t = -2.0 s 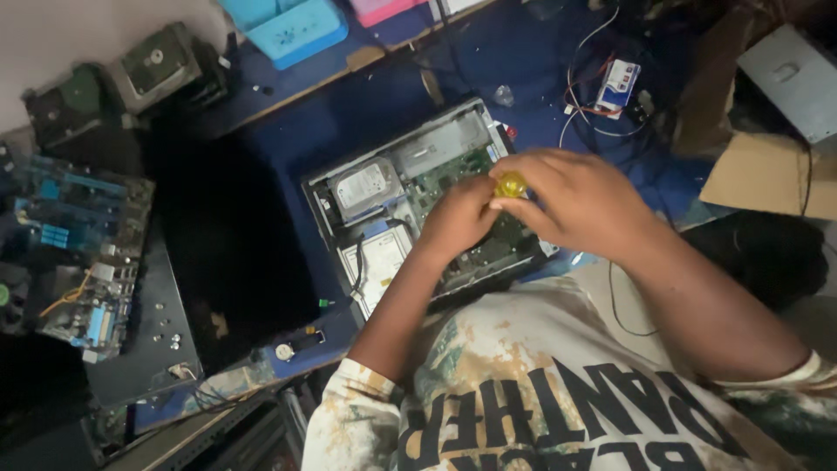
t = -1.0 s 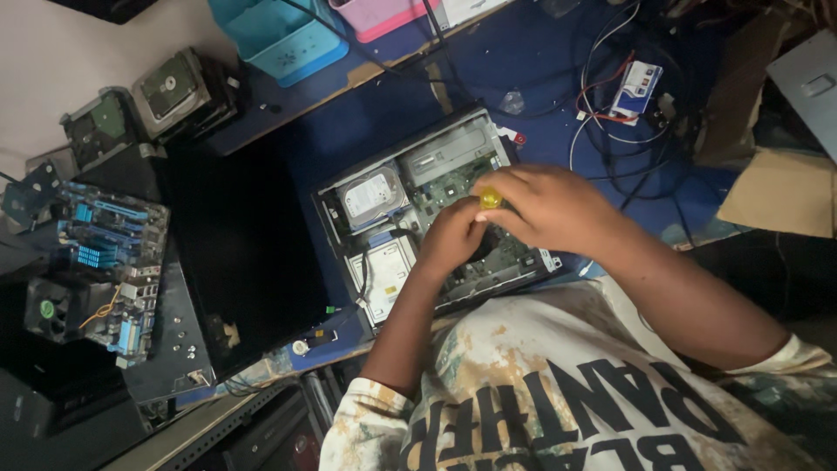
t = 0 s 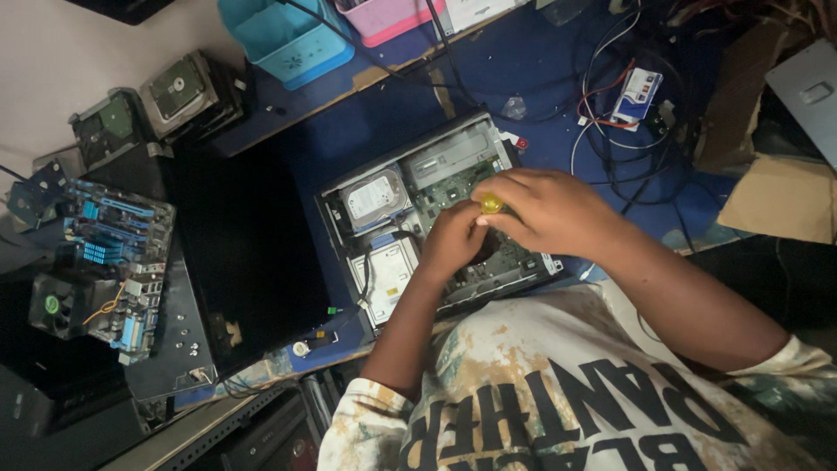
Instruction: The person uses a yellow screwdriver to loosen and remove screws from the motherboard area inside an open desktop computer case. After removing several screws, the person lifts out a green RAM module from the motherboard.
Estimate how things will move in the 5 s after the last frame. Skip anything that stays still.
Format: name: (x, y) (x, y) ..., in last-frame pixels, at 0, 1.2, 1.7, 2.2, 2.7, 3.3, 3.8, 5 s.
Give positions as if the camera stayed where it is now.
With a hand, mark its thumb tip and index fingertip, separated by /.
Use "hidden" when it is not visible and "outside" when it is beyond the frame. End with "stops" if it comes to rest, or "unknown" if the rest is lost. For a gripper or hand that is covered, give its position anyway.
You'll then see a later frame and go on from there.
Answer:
yellow screwdriver: (490, 205) (479, 217) (472, 212) (473, 223) (466, 229) (464, 225) (473, 229) (468, 239)
left hand: (487, 221)/(489, 211) (490, 225)/(491, 210) (487, 222)/(480, 216) (488, 227)/(486, 221) (486, 235)/(486, 234) (486, 229)/(481, 226) (484, 243)/(487, 232) (491, 236)/(487, 223)
right hand: (481, 223)/(479, 192) (445, 234)/(473, 218) (451, 203)/(464, 220) (449, 223)/(470, 239) (446, 231)/(481, 247) (450, 230)/(475, 247) (458, 234)/(501, 250) (486, 265)/(454, 255)

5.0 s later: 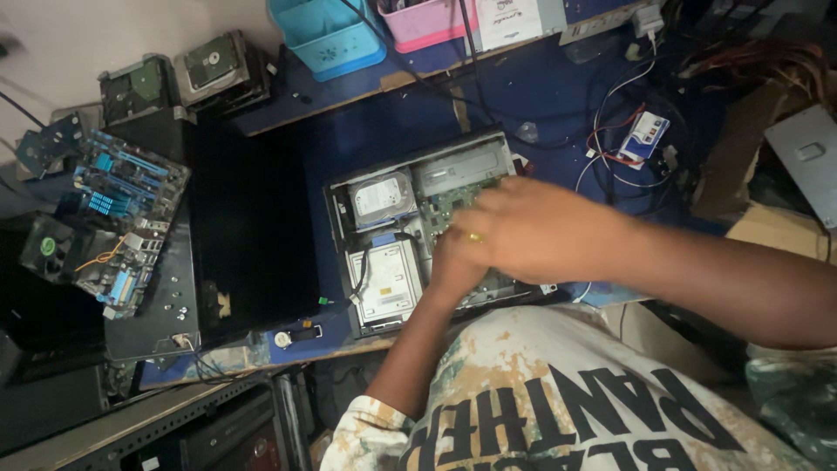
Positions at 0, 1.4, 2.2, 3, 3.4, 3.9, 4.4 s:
yellow screwdriver: (475, 237) (484, 253) (349, 339) (343, 325) (356, 322) (359, 339) (451, 347)
black CPU cooler fan: hidden hidden (466, 256) (590, 170) (621, 181) (607, 183) (593, 194)
left hand: (494, 242)/(492, 230) (505, 243)/(501, 230) (357, 306)/(382, 295) (346, 299)/(374, 300) (400, 288)/(387, 289) (397, 320)/(388, 311) (438, 342)/(430, 322)
right hand: (494, 255)/(464, 242) (482, 280)/(466, 270) (475, 282)/(452, 226) (561, 189)/(603, 148) (582, 192)/(636, 152) (570, 195)/(630, 144) (483, 386)/(458, 324)

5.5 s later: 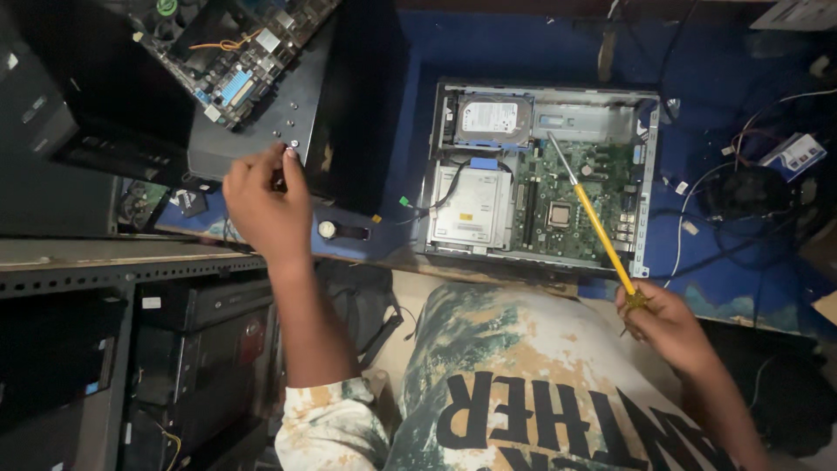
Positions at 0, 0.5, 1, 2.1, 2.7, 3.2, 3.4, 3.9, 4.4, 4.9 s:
yellow screwdriver: (605, 242) (588, 255) (598, 264) (635, 292) (703, 321) (622, 282) (610, 271) (598, 266) stops
small silver screw: (289, 150) (414, 165) (527, 179) (509, 193) hidden hidden hidden hidden hidden hidden
left hand: (291, 154)/(282, 147) (409, 172)/(410, 173) (519, 176)/(526, 172) (506, 192)/(512, 190) (544, 237)/(553, 229) (536, 239)/(556, 235) (540, 236)/(561, 234) (537, 243)/(551, 242) stops
right hand: (625, 314)/(616, 305) (619, 308)/(613, 315) (634, 314)/(631, 328) (742, 359)/(715, 334) (776, 377)/(783, 357) (639, 307)/(633, 287) (617, 289)/(615, 274) (599, 273)/(599, 263) (595, 270)/(593, 263) (591, 267)/(591, 260)

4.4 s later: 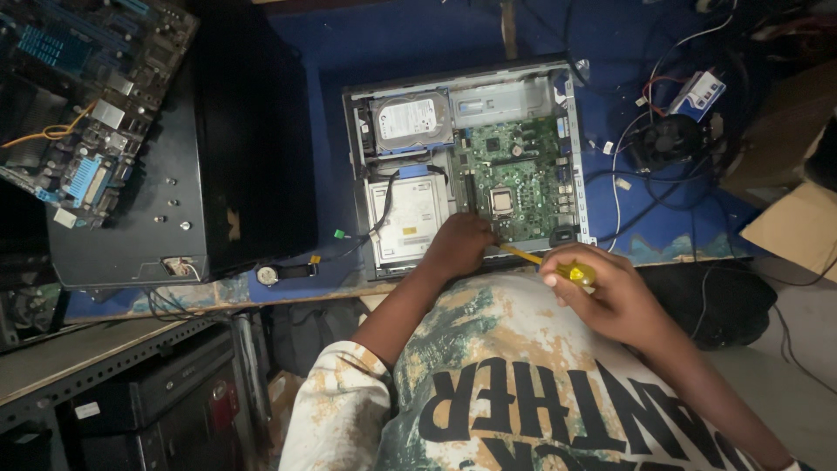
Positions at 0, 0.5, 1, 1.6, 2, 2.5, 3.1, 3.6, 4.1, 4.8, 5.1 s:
yellow screwdriver: (547, 263) (544, 261) (541, 263) (532, 264) (526, 250) (527, 260) (525, 260) (542, 269) (537, 273) (530, 279) (579, 267)
left hand: (484, 247)/(499, 243) (484, 248)/(494, 243) (484, 250)/(496, 243) (517, 265)/(524, 256) (522, 261)/(524, 247) (526, 267)/(537, 240) (530, 278)/(533, 235) (544, 279)/(547, 246) (543, 272)/(539, 247) (508, 279)/(504, 251) (204, 248)/(189, 243)
right hand: (548, 282)/(544, 273) (544, 278)/(542, 270) (539, 282)/(537, 272) (516, 280)/(534, 249) (535, 275)/(546, 248) (505, 293)/(533, 259) (527, 287)/(548, 259) (533, 296)/(548, 262) (578, 290)/(543, 262) (539, 292)/(541, 272) (592, 271)/(590, 257)

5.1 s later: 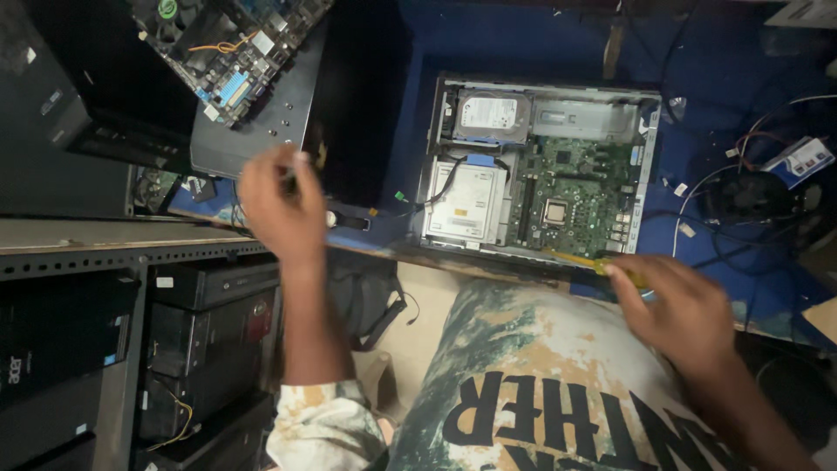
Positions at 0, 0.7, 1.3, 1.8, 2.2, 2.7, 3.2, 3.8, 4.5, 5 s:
yellow screwdriver: (602, 267) (711, 239) (696, 272) (722, 272) (725, 280) (725, 289) (725, 286) (771, 309) (835, 334) (745, 294)
small silver screw: hidden hidden (568, 175) (585, 181) (584, 191) (584, 197) (581, 187) (580, 192) hidden hidden
left hand: (302, 154)/(294, 147) (371, 162)/(368, 164) (559, 173)/(565, 172) (578, 179)/(585, 177) (581, 190)/(588, 186) (582, 199)/(592, 196) (578, 195)/(582, 187) (576, 200)/(581, 191) (599, 222)/(610, 195) (669, 265)/(677, 260)
right hand: (612, 273)/(615, 260) (808, 302)/(789, 312) (813, 319)/(796, 319) (818, 318)/(802, 319) (823, 322)/(816, 322) (827, 333)/(813, 335) outside/(823, 345) outside outside (759, 307)/(807, 277)

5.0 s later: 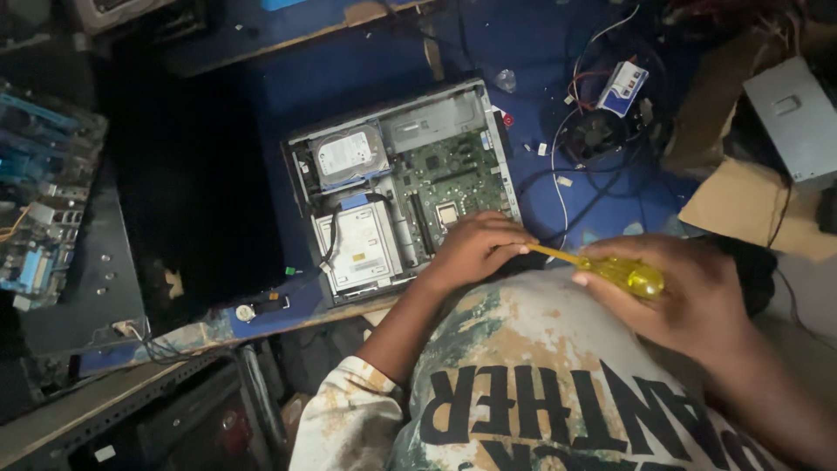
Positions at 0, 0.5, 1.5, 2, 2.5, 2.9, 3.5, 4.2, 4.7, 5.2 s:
yellow screwdriver: (582, 263) (573, 249) (547, 246) (544, 245) (542, 246) (539, 246) hidden hidden (519, 255) (509, 264)
left hand: (526, 250)/(534, 241) (526, 243)/(534, 236) (516, 241)/(525, 234) (514, 240)/(524, 232) (515, 239)/(522, 232) (514, 239)/(521, 232) (530, 253)/(537, 247) (534, 268)/(542, 246) (526, 268)/(536, 252) (522, 276)/(527, 258)
right hand: (581, 284)/(600, 246) (588, 275)/(597, 238) (551, 259)/(554, 232) (545, 257)/(548, 232) (541, 256)/(545, 233) (538, 259)/(540, 234) (533, 272)/(555, 241) (527, 293)/(513, 252) (525, 267)/(568, 270) (528, 290)/(518, 273)

